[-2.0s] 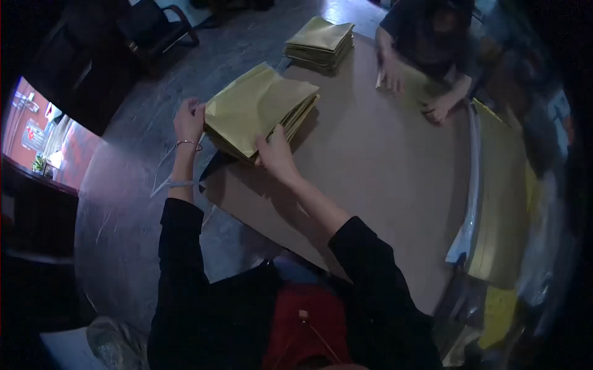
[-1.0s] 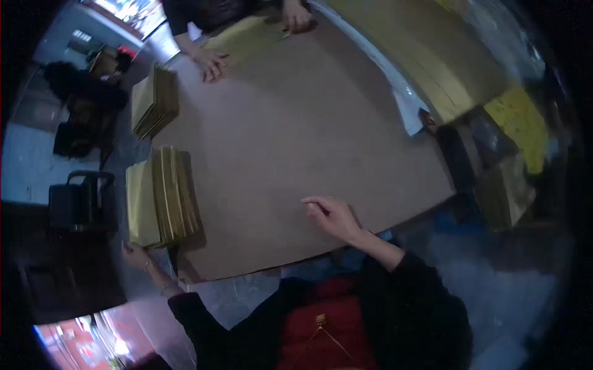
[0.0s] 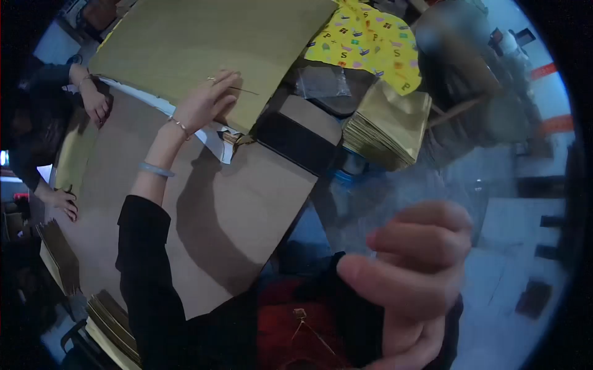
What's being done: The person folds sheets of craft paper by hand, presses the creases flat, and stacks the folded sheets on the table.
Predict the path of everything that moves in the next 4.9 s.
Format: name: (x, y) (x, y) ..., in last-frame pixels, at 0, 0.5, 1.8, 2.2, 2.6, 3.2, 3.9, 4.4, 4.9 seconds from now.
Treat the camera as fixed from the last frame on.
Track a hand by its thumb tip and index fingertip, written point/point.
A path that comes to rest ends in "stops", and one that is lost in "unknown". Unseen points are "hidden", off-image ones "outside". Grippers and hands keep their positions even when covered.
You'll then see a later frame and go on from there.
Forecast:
large gold paper sheet: (208, 48) (204, 44) (200, 54) (199, 55) (197, 55) stops
left hand: (230, 97)/(235, 77) (239, 85)/(238, 82) (223, 102)/(224, 104) (221, 104)/(226, 104) (223, 103)/(221, 106) (221, 100)/(223, 102) (221, 101)/(221, 104) (213, 104)/(220, 90) (221, 102)/(224, 104)
right hand: (360, 312)/(354, 343) (323, 142)/(312, 129) (256, 106)/(258, 93) (251, 106)/(252, 99) (248, 104)/(249, 90) (247, 110)/(251, 106) (247, 105)/(245, 100) (244, 100)/(239, 93) (242, 104)/(240, 99)

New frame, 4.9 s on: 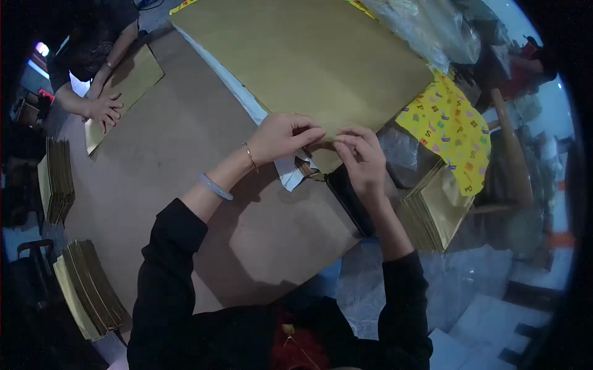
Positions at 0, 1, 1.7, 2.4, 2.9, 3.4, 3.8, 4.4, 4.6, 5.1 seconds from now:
large gold paper sheet: (308, 63) (306, 64) (292, 53) (291, 43) (298, 19) (334, 24) (308, 107) (292, 186) (286, 241) hidden
left hand: (320, 133)/(318, 134) (318, 147)/(321, 135) (320, 138)/(336, 125) (328, 122)/(348, 106) (326, 67)/(358, 55) (337, 85)/(363, 69) (285, 264)/(308, 254) (248, 362)/(258, 362) outside unknown
right hand: (337, 145)/(338, 139) (337, 146)/(355, 125) (357, 150)/(348, 140) (364, 161)/(369, 152) (338, 172)/(313, 150) (329, 136)/(317, 115) (383, 142)/(377, 123) (414, 148)/(412, 134) (434, 134)/(435, 121) unknown

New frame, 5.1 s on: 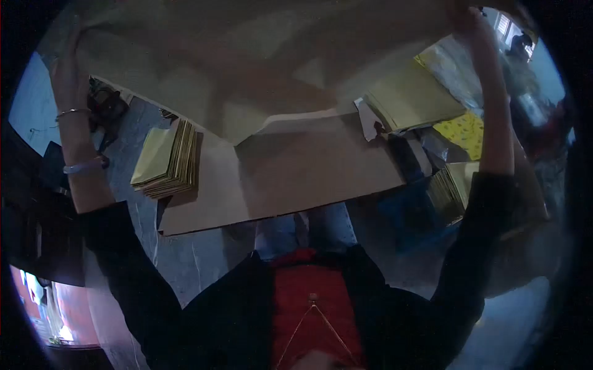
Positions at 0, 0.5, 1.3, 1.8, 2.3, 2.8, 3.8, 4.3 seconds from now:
large gold paper sheet: (269, 55) (240, 27) (249, 85) (253, 107) (252, 111) (247, 120) (224, 91) (232, 98)
left hand: (69, 31)/(76, 21) (97, 5)/(103, 9) (138, 15)/(140, 18) (179, 53)/(179, 61) (189, 70)/(188, 76) (192, 71)/(191, 75) (188, 50)/(188, 53) (175, 54)/(176, 59)
right hand: (461, 16)/(455, 11) outside outside (306, 37)/(310, 41) (300, 57)/(303, 60) (291, 54)/(293, 54) (202, 44)/(202, 40) (263, 41)/(261, 38)

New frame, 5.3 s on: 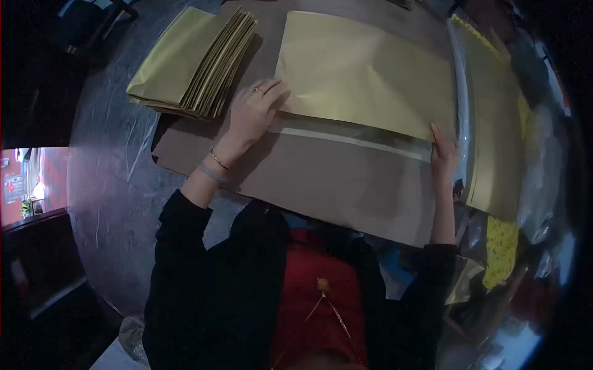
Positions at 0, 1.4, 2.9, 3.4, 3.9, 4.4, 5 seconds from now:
large gold paper sheet: (369, 79) (355, 86) (345, 84) stops
left hand: (277, 101)/(280, 86) (278, 133)/(274, 118) (259, 138)/(259, 126) (260, 138)/(258, 123) (270, 144)/(267, 128) (261, 142)/(254, 128) (265, 140)/(260, 118)
right hand: (435, 141)/(432, 123) (420, 155)/(415, 135) (307, 136)/(308, 134) (305, 132)/(305, 128) stops

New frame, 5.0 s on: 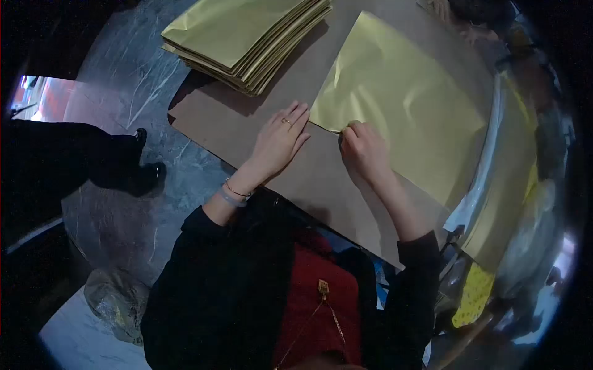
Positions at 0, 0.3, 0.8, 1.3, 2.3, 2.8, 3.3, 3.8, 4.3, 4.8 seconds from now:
large gold paper sheet: (403, 106) (407, 108) (412, 110) (422, 129) (432, 133) (431, 133) (432, 135) (434, 137) (435, 136) (424, 126)
left hand: (306, 136)/(309, 112) (314, 140)/(322, 116) (322, 145)/(330, 126) (330, 144)/(344, 131) (337, 137)/(346, 129) (337, 134)/(343, 127) (343, 138)/(351, 131) (345, 139)/(358, 135) (342, 142)/(360, 136) (327, 135)/(348, 129)
right hand: (345, 140)/(348, 138) (344, 142)/(348, 139) (334, 142)/(337, 126) (365, 168)/(375, 156) (436, 204)/(440, 197) (434, 200)/(437, 196) (433, 203)/(435, 202) (430, 200)/(435, 197) (427, 198)/(432, 195) (372, 161)/(388, 141)

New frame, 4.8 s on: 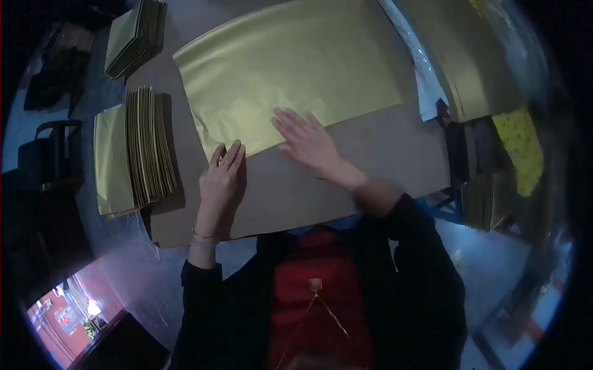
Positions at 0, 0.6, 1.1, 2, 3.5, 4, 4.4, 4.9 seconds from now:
large gold paper sheet: (292, 72) (279, 74) (266, 72) (280, 66) (276, 66) (267, 73) (288, 71) (290, 62)
left hand: (234, 166)/(241, 147) (240, 162)/(239, 149) (259, 151)/(249, 143) (302, 137)/(297, 125) (313, 132)/(304, 117) (296, 109)/(293, 104) (267, 23)/(260, 9) (269, 22)/(262, 13)
right hand: (282, 147)/(276, 119) (286, 130)/(276, 110) (284, 92)/(279, 73) (281, 65)/(280, 47) (262, 27)/(264, 11) (264, 23)/(263, 8) (267, 22)/(264, 9) (283, 18)/(283, 4)

